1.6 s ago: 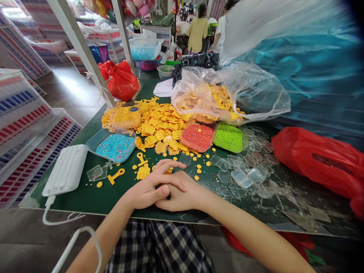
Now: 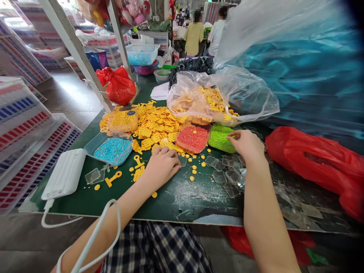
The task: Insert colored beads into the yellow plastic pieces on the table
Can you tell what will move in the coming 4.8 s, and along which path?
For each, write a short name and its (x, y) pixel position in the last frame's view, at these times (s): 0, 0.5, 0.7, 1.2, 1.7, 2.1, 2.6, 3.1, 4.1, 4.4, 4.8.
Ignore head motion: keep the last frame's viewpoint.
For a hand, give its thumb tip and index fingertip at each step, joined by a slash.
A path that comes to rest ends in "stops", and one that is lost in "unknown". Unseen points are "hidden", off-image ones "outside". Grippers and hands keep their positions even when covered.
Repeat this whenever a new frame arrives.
left hand: (181, 167)/(178, 167) (184, 164)/(179, 166) (174, 160)/(169, 161) (166, 173)/(163, 175) (158, 167)/(158, 168) (158, 170)/(159, 167) (158, 168)/(159, 166) (159, 172)/(161, 170) stops
right hand: (230, 138)/(229, 138) (229, 137)/(227, 137) (225, 140)/(224, 137) (220, 146)/(222, 144) (219, 143)/(222, 144) (202, 149)/(207, 149) (162, 180)/(164, 180) (161, 180)/(161, 179) (162, 180)/(161, 179) (163, 178)/(161, 178) (221, 137)/(222, 138)

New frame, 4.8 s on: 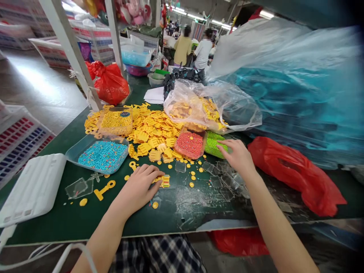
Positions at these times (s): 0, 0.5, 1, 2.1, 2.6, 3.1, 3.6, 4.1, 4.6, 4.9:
clear square plastic cover: hidden hidden (213, 168) (173, 189) (164, 188) (106, 198) (110, 194) stops
clear square plastic cover: (180, 167) (180, 167) (180, 167) (180, 167) (180, 167) (180, 167) (182, 172) (179, 181) (172, 185) (96, 184)
left hand: (162, 180)/(164, 178) (164, 179)/(165, 175) (165, 178)/(167, 170) (173, 200)/(175, 181) (166, 200)/(166, 183) (108, 206)/(102, 191) (117, 194)/(116, 179) (183, 185)/(180, 178) (168, 180)/(167, 183) (107, 183)/(107, 180)
right hand: (219, 145)/(218, 145) (223, 172)/(221, 162) (219, 166)/(216, 169) (181, 176)/(185, 193) (195, 171)/(197, 166) (180, 173)/(182, 164) (182, 177)/(185, 170) (182, 186)/(181, 178) (182, 189)/(183, 177) (205, 164)/(210, 161)

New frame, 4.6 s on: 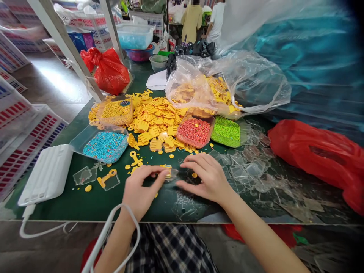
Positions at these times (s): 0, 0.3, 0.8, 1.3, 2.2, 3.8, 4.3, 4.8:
clear square plastic cover: (171, 174) (95, 173) (110, 176) (109, 177) (109, 177) (109, 177) (109, 177) hidden
clear square plastic cover: hidden hidden (203, 155) (183, 176) (163, 171) (170, 168) hidden hidden
left hand: (164, 170)/(164, 173) (101, 172)/(102, 169) (114, 180)/(118, 174) (176, 178)/(184, 168) (164, 175)/(165, 161) (165, 178)/(166, 160) (154, 169)/(158, 165) (134, 149)/(139, 147)
right hand: (178, 180)/(181, 167) (210, 153)/(216, 149) (202, 160)/(205, 151) (183, 187)/(184, 169) (167, 169)/(167, 164) (160, 168)/(164, 165) (206, 72)/(213, 70) (192, 141)/(189, 136)

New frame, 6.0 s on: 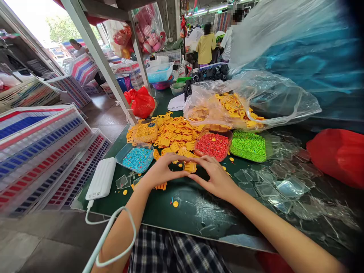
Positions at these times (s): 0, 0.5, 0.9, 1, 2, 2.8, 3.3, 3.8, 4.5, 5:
yellow slotted plastic piece with ring: (191, 167) (191, 170) (190, 169) (190, 169) (185, 174) (188, 175) stops
yellow T-shaped plastic piece with ring: hidden hidden (159, 172) (160, 173) (166, 173) (180, 188) (178, 187) hidden hidden hidden
left hand: (191, 174)/(193, 162) (177, 156)/(177, 143) (154, 172)/(162, 172) (153, 174)/(162, 172) (166, 175)/(167, 171) (184, 180)/(184, 180) (181, 189)/(178, 190) (182, 170)/(182, 171) (187, 182)/(183, 178) (181, 181)/(181, 179)
right hand: (189, 174)/(187, 160) (191, 177)/(186, 166) (191, 176)/(186, 166) (191, 176)/(186, 166) (191, 178)/(186, 179) (189, 180)/(190, 172) (187, 183)/(188, 170) (187, 181)/(191, 171) (188, 181)/(192, 173) (188, 181)/(191, 174)

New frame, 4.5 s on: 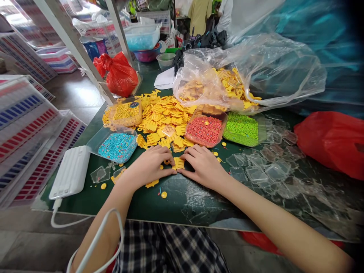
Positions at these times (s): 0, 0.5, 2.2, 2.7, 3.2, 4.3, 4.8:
left hand: (176, 171)/(172, 167) (170, 171)/(169, 169) (111, 139)/(112, 140) (118, 142)/(118, 140) (118, 141)/(118, 140) (119, 144)/(117, 144) (171, 153)/(168, 153)

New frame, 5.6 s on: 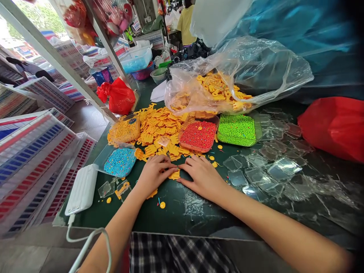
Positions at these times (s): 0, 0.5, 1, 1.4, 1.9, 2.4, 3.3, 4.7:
right hand: (177, 180)/(179, 171) (179, 179)/(180, 171) (179, 181)/(180, 172) (189, 150)/(185, 161) (204, 141)/(203, 150) (207, 138)/(192, 149) (177, 175)/(182, 181) (182, 166)/(195, 177)

